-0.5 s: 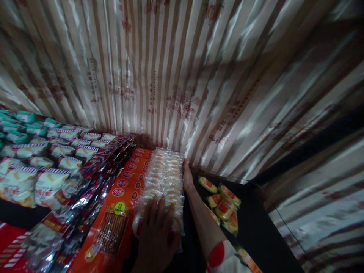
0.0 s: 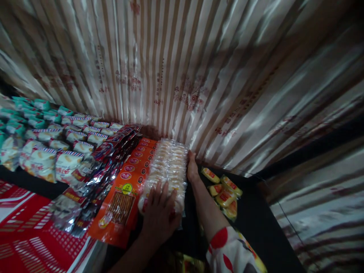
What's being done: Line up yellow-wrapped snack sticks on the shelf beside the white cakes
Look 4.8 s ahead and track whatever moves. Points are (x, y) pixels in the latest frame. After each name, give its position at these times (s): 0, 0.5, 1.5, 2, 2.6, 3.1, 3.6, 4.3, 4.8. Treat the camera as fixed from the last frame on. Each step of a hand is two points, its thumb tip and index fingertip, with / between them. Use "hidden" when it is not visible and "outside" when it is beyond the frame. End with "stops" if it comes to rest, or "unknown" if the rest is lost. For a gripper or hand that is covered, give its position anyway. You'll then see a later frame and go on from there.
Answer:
left hand: (177, 212)/(176, 192) (177, 214)/(175, 192) (171, 215)/(169, 197) (172, 215)/(169, 197) (174, 214)/(169, 197) (159, 210)/(156, 194) (137, 226)/(137, 206) (136, 208)/(132, 191) (132, 207)/(130, 190)

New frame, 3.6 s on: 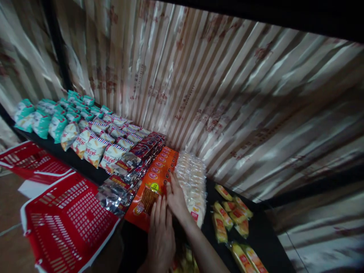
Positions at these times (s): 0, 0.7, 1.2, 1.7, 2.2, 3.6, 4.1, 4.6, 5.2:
left hand: (170, 220)/(171, 203) (163, 207)/(160, 191) (160, 205)/(159, 190) (160, 205)/(158, 190) (160, 206)/(158, 190) (161, 203)/(159, 191) (162, 201)/(160, 191) (159, 201)/(159, 192) (175, 212)/(173, 198)
right hand: (167, 182)/(169, 171) (158, 168)/(163, 162) (158, 168)/(164, 162) (157, 169)/(163, 162) (157, 168)/(162, 161) (156, 174)/(158, 165) (157, 167)/(163, 158) (163, 168)/(163, 159) (206, 238)/(204, 222)

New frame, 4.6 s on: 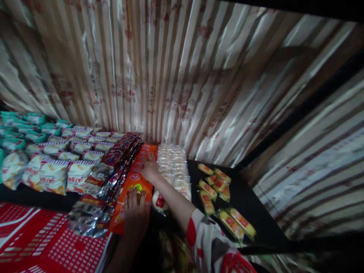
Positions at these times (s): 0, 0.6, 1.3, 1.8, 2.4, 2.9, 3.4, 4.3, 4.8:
yellow-wrapped snack stick: (230, 224) (230, 224) (230, 224) (230, 226) (229, 236) (214, 226) (205, 223) (208, 199) (198, 168)
left hand: (144, 201)/(143, 193) (161, 206)/(157, 193) (171, 224)/(167, 209) outside (228, 264)/(217, 236) (227, 241)/(212, 231) (222, 233)/(203, 227) (219, 202)/(208, 203) (203, 174)/(200, 172)
right hand: (141, 167)/(140, 158) (194, 217)/(190, 203) (202, 235)/(196, 218) (246, 250)/(240, 232) (252, 255)/(241, 232) (238, 228)/(230, 207) (207, 203)/(204, 190) (212, 186)/(208, 178) (207, 172)/(202, 171)

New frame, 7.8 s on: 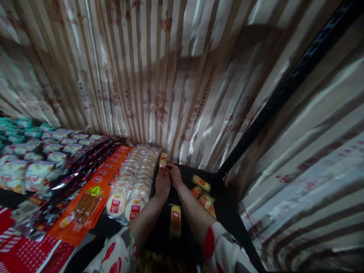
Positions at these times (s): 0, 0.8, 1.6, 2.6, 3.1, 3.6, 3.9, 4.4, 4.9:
yellow-wrapped snack stick: (175, 221) (175, 221) (174, 219) (167, 205) (164, 175) (161, 167) stops
yellow-wrapped snack stick: hidden hidden hidden (170, 213) (164, 173) (161, 164) stops
left hand: (165, 173)/(167, 168) (164, 171)/(166, 168) (178, 233)/(170, 224) (161, 218)/(164, 198) (163, 192)/(164, 182) (162, 177)/(164, 173) (163, 177)/(162, 172) (163, 176)/(162, 170) (166, 188)/(170, 187)
right hand: (164, 167)/(164, 166) (165, 168)/(166, 165) (178, 214)/(174, 209) (169, 212)/(168, 211) (164, 182)/(164, 182) (164, 174)/(163, 171) (164, 170)/(167, 166) (162, 169)/(165, 164) (170, 183)/(166, 176)

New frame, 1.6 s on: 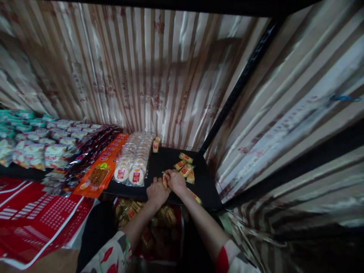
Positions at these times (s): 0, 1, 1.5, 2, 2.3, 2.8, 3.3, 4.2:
yellow-wrapped snack stick: (166, 180) (160, 171) (158, 154) (156, 148) stops
yellow-wrapped snack stick: hidden (163, 174) (158, 151) (156, 145) (156, 143) (155, 143) (155, 145) hidden
yellow-wrapped snack stick: (195, 197) (195, 197) hidden hidden hidden hidden hidden (177, 180)
left hand: (168, 185)/(163, 183) (157, 177)/(158, 165) (158, 162)/(159, 157) (157, 153)/(158, 151) (157, 153)/(157, 151) (157, 153)/(157, 150) (160, 160)/(163, 160) (171, 187)/(171, 176)
right hand: (168, 175)/(166, 174) (162, 175)/(161, 175) (159, 157)/(158, 158) (158, 153)/(157, 151) (158, 150)/(161, 147) (157, 149)/(159, 146) (163, 158)/(160, 154) (182, 186)/(180, 183)

